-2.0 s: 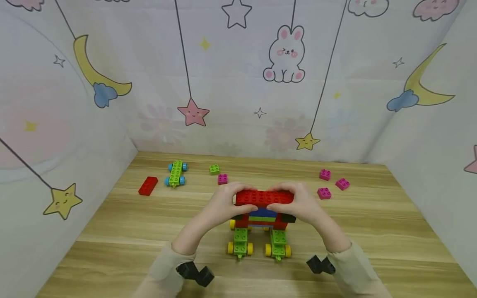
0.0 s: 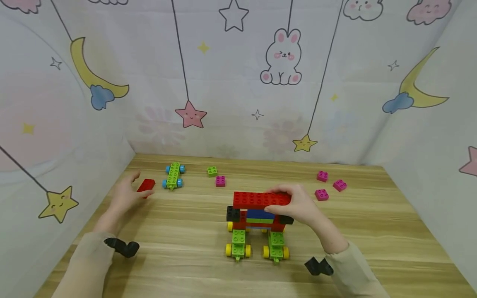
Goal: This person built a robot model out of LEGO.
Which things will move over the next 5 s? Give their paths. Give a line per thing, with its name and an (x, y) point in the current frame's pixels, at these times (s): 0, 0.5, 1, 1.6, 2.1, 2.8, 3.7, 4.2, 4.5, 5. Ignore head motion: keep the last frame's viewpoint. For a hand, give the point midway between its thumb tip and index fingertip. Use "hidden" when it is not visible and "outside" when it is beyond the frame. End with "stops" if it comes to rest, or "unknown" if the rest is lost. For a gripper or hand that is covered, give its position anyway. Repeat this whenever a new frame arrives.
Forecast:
red 2x4 brick: (145, 187) (146, 187) (145, 187) (141, 185) (146, 174) (194, 164) (251, 184) (263, 192) stops
left hand: (145, 180) (145, 185) (144, 188) (139, 186) (145, 175) (190, 164) (246, 186) (257, 191) stops
right hand: (260, 200) (260, 200) (261, 200) (261, 200) (260, 200) (260, 199) (267, 190) (265, 191) stops

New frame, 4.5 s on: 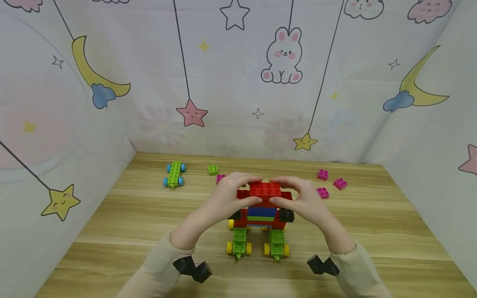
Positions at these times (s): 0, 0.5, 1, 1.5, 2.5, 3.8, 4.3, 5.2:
left hand: (258, 189) (258, 191) (257, 192) (258, 192) (257, 192) (222, 169) (221, 175) (221, 178)

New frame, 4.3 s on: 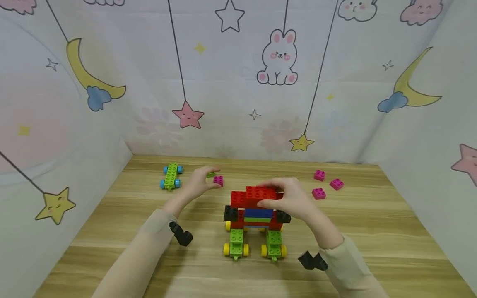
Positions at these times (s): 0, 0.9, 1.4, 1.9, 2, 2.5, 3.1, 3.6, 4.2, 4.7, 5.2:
pink 2x2 brick: (218, 180) (218, 180) (218, 181) (218, 182) (218, 182) (218, 183) (218, 179) (218, 174) (221, 175) (223, 185) (227, 192)
left hand: (218, 176) (218, 180) (219, 180) (219, 181) (219, 181) (220, 181) (219, 179) (222, 174) (225, 176) (229, 185) (231, 192)

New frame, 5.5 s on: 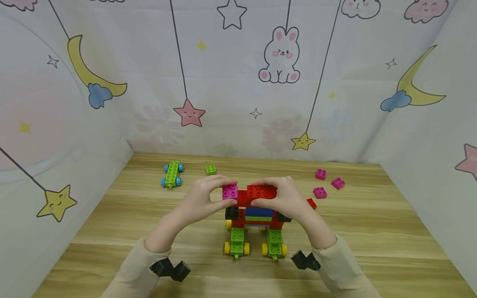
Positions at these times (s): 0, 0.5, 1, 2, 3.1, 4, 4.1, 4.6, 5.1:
right hand: (247, 193) (247, 193) (247, 193) (247, 192) (247, 193) (252, 187) (259, 183) (298, 170) (311, 173)

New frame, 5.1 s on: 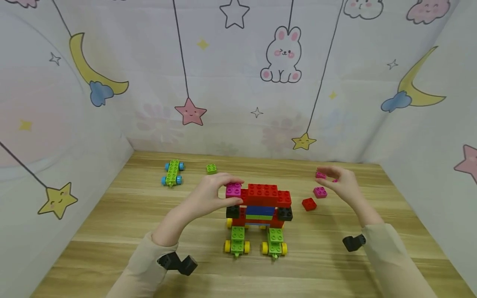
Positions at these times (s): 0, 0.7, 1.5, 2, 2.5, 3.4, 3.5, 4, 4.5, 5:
pink 2x2 brick: (320, 192) (320, 192) (320, 192) (319, 189) (315, 179) (275, 165) (270, 167) (250, 175) (244, 177) (231, 175)
left hand: (240, 191) (240, 191) (239, 191) (240, 191) (240, 191) (243, 173) (244, 171) (245, 175) (242, 178) (230, 175)
right hand: (311, 173) (313, 185) (314, 190) (314, 188) (309, 177) (270, 165) (265, 166) (248, 175) (242, 177) (235, 179)

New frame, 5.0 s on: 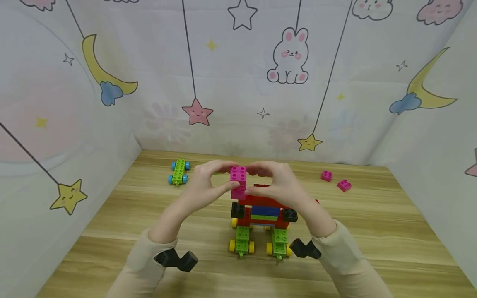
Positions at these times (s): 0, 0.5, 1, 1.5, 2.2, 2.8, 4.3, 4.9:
pink 2x2 brick: (238, 175) (229, 177) (228, 181) (230, 182) stops
left hand: (235, 175) (227, 176) (227, 180) (228, 181) (230, 183) (231, 184) stops
right hand: (241, 179) (236, 186) (235, 190) stops

